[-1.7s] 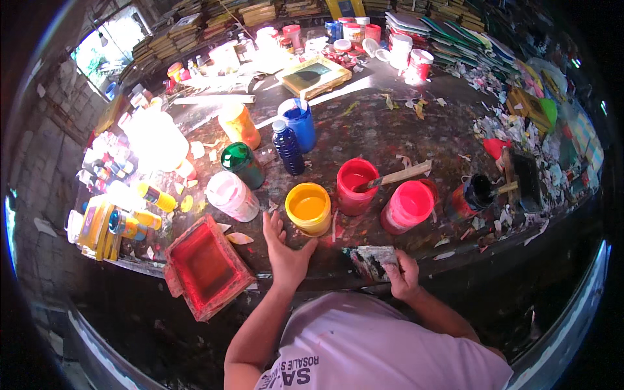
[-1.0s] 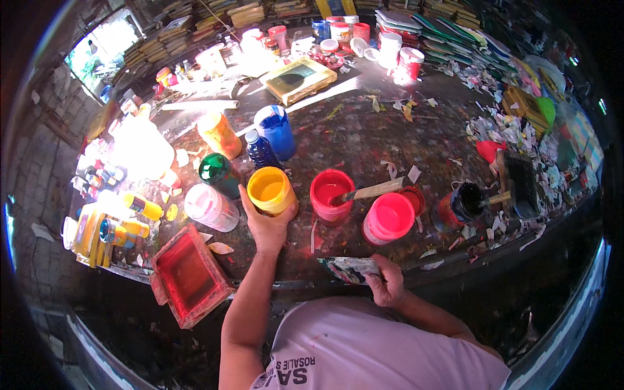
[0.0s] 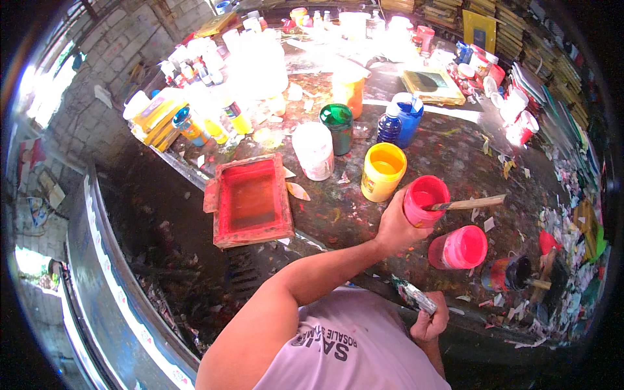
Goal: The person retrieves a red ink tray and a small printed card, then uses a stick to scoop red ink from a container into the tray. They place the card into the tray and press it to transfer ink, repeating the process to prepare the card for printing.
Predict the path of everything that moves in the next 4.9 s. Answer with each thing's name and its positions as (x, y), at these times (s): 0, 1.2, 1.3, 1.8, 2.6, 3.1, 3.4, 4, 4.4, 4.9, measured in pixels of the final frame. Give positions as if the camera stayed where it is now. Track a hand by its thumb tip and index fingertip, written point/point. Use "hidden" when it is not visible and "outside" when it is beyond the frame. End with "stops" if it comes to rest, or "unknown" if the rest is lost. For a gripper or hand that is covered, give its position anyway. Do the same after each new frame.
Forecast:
red ink jar: (425, 201) (207, 197) (208, 198) (237, 193) (230, 193) (241, 197) (240, 201) (236, 203) (210, 186) (213, 191)
wooden stirring stick: (467, 204) (186, 225) (161, 220) (127, 212) (103, 231) (106, 229) (124, 226) (133, 230) (157, 219) (190, 214)
paint-stained squeegee card: (413, 294) (328, 243) stops
left hand: (433, 226)/(415, 183) (220, 216)/(194, 171) (224, 216)/(199, 169) (255, 218)/(231, 159) (252, 217)/(221, 157) (258, 220)/(233, 159) (257, 221)/(232, 162) (253, 224)/(231, 164) (221, 197)/(202, 155) (212, 197)/(207, 162)
right hand: (422, 308)/(424, 297) (232, 264)/(234, 239) (202, 263)/(207, 236) (108, 250)/(133, 226) (122, 244)/(134, 239) (152, 231)/(148, 238) (134, 262)/(158, 236) (135, 273)/(151, 257) (200, 253)/(189, 237) (254, 227)/(260, 217)

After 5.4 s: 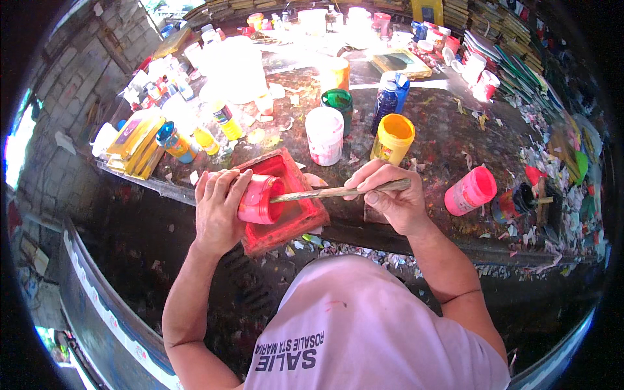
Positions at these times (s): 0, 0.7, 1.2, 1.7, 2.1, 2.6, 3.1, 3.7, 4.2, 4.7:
red ink jar: (258, 199) (267, 205) (236, 222) (245, 215) (242, 206) (244, 200) (254, 179) (347, 150) (348, 153) (356, 159)
wooden stirring stick: (336, 192) (351, 195) (318, 205) (342, 197) (372, 189) (363, 193) (365, 171) (376, 118) (382, 131) (390, 135)
paint-stained squeegee card: (376, 214) (376, 214) (376, 214) (376, 214) (376, 214) (376, 214) (376, 214) (387, 207) (376, 207) (382, 191)
left hand: (242, 208)/(249, 171) (252, 213)/(262, 177) (219, 228)/(225, 195) (231, 225)/(229, 187) (232, 219)/(221, 184) (236, 215)/(217, 181) (257, 197)/(223, 154) (371, 171)/(337, 143) (369, 168)/(329, 147) (260, 207)/(226, 187)
right hand: (366, 197)/(361, 190) (376, 199)/(373, 194) (346, 209)/(345, 206) (385, 194)/(380, 188) (440, 185)/(431, 179) (412, 187)/(407, 183) (408, 176)/(405, 164) (406, 217)/(404, 207) (396, 225)/(383, 207) (399, 198)/(391, 186)

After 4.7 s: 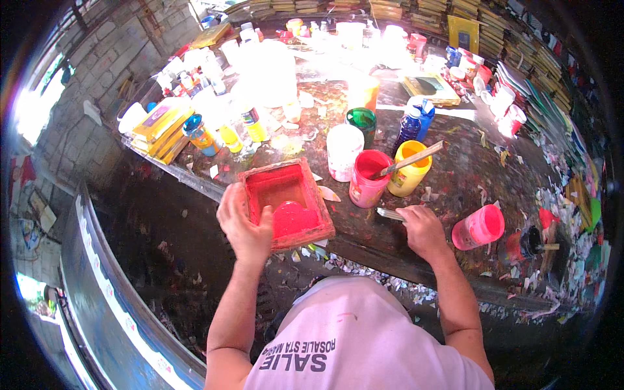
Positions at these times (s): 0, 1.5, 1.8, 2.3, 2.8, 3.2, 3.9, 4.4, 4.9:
paint-stained squeegee card: (392, 214) (469, 372) (487, 378) (515, 376) (531, 377) hidden hidden hidden hidden
red wooden screen frame tray: (285, 205) (495, 318) (508, 352) (529, 358) (539, 366) (559, 351) hidden hidden hidden
left hand: (271, 211)/(242, 187) (478, 324)/(482, 280) (507, 348)/(524, 312) (532, 351)/(546, 323) (548, 355)/(561, 337) unknown
right hand: (407, 224)/(401, 211) outside/(475, 388) outside/(488, 387) outside unknown

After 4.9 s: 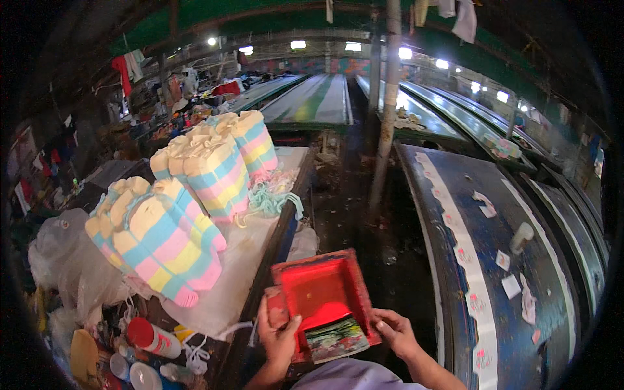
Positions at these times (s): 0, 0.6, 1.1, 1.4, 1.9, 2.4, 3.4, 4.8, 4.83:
paint-stained squeegee card: (336, 339) (360, 220) (353, 175) (372, 161) (403, 158) (423, 148) (407, 159) stops
red wooden screen frame tray: (323, 303) (352, 199) (350, 161) (377, 151) (411, 153) (434, 145) (419, 161) stops
left hand: (301, 318)/(269, 295) (336, 204)/(316, 194) (331, 166)/(320, 156) (361, 151)/(354, 142) (400, 149)/(398, 139) (429, 141)/(431, 132) (415, 156)/(420, 152) stops
right hand: (377, 324)/(373, 313) (385, 215)/(382, 212) (371, 171)/(369, 168) (388, 164)/(390, 163) (413, 167)/(418, 169) (428, 158)/(436, 161) (408, 168)/(416, 171) (401, 156)/(406, 154) (402, 156)/(406, 153)

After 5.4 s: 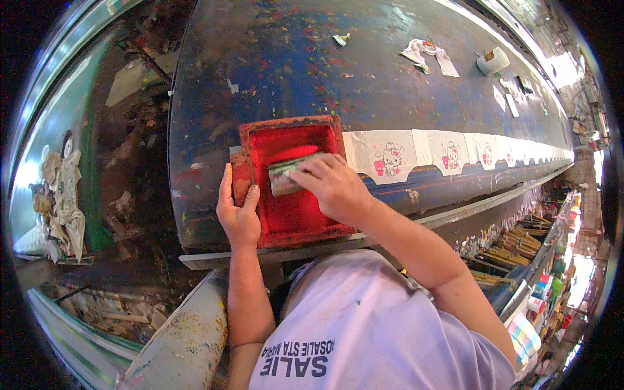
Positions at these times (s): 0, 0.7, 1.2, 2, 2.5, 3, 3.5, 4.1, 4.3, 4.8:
paint-stained squeegee card: (296, 175) (289, 161) (297, 225) (389, 215) (399, 212) (399, 211) (401, 206) (399, 204) (395, 182) (386, 133)
red wooden screen frame tray: (295, 180) (296, 182) (294, 178) (381, 165) (391, 167) stops
left hand: (255, 186)/(229, 163) (256, 186)/(231, 163) (261, 188)/(227, 164) (355, 181)/(324, 149) (364, 178)/(333, 148) (366, 177)/(330, 149) (363, 178)/(330, 148) (354, 174)/(331, 151) stops
right hand: (312, 186)/(293, 172) (309, 170)/(289, 156) (305, 246)/(296, 231) (416, 215)/(420, 199) (425, 215)/(430, 199) (428, 213)/(433, 200) (411, 227)/(405, 212) (410, 220)/(400, 205) (406, 197)/(395, 182) (403, 140)/(387, 127)

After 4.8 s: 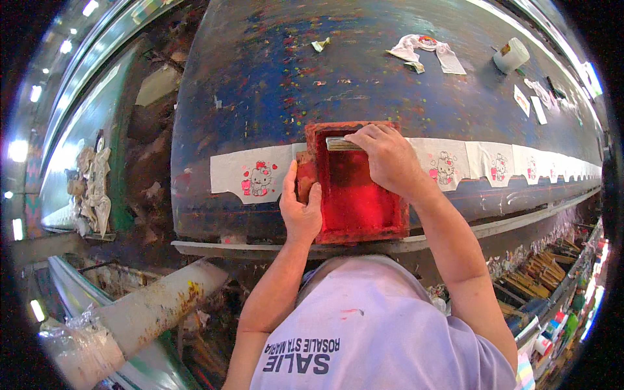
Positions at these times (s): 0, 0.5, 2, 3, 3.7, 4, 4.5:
paint-stained squeegee card: (349, 143) (352, 194) (438, 220) (442, 219) (444, 213) (448, 215) (438, 145)
red wooden screen frame tray: (356, 182) (354, 182) (439, 173) (442, 172) (435, 173) stops
left hand: (316, 185)/(294, 161) (317, 184)/(295, 160) (400, 189)/(379, 155) (400, 191)/(375, 156) (406, 188)/(385, 155) (406, 182)/(386, 156) (406, 183)/(387, 156)
right hand: (370, 150)/(350, 137) (372, 204)/(352, 190) (465, 231)/(472, 214) (469, 238)/(475, 226) (452, 227)/(445, 212) (456, 230)/(449, 215) (454, 155)/(444, 142)

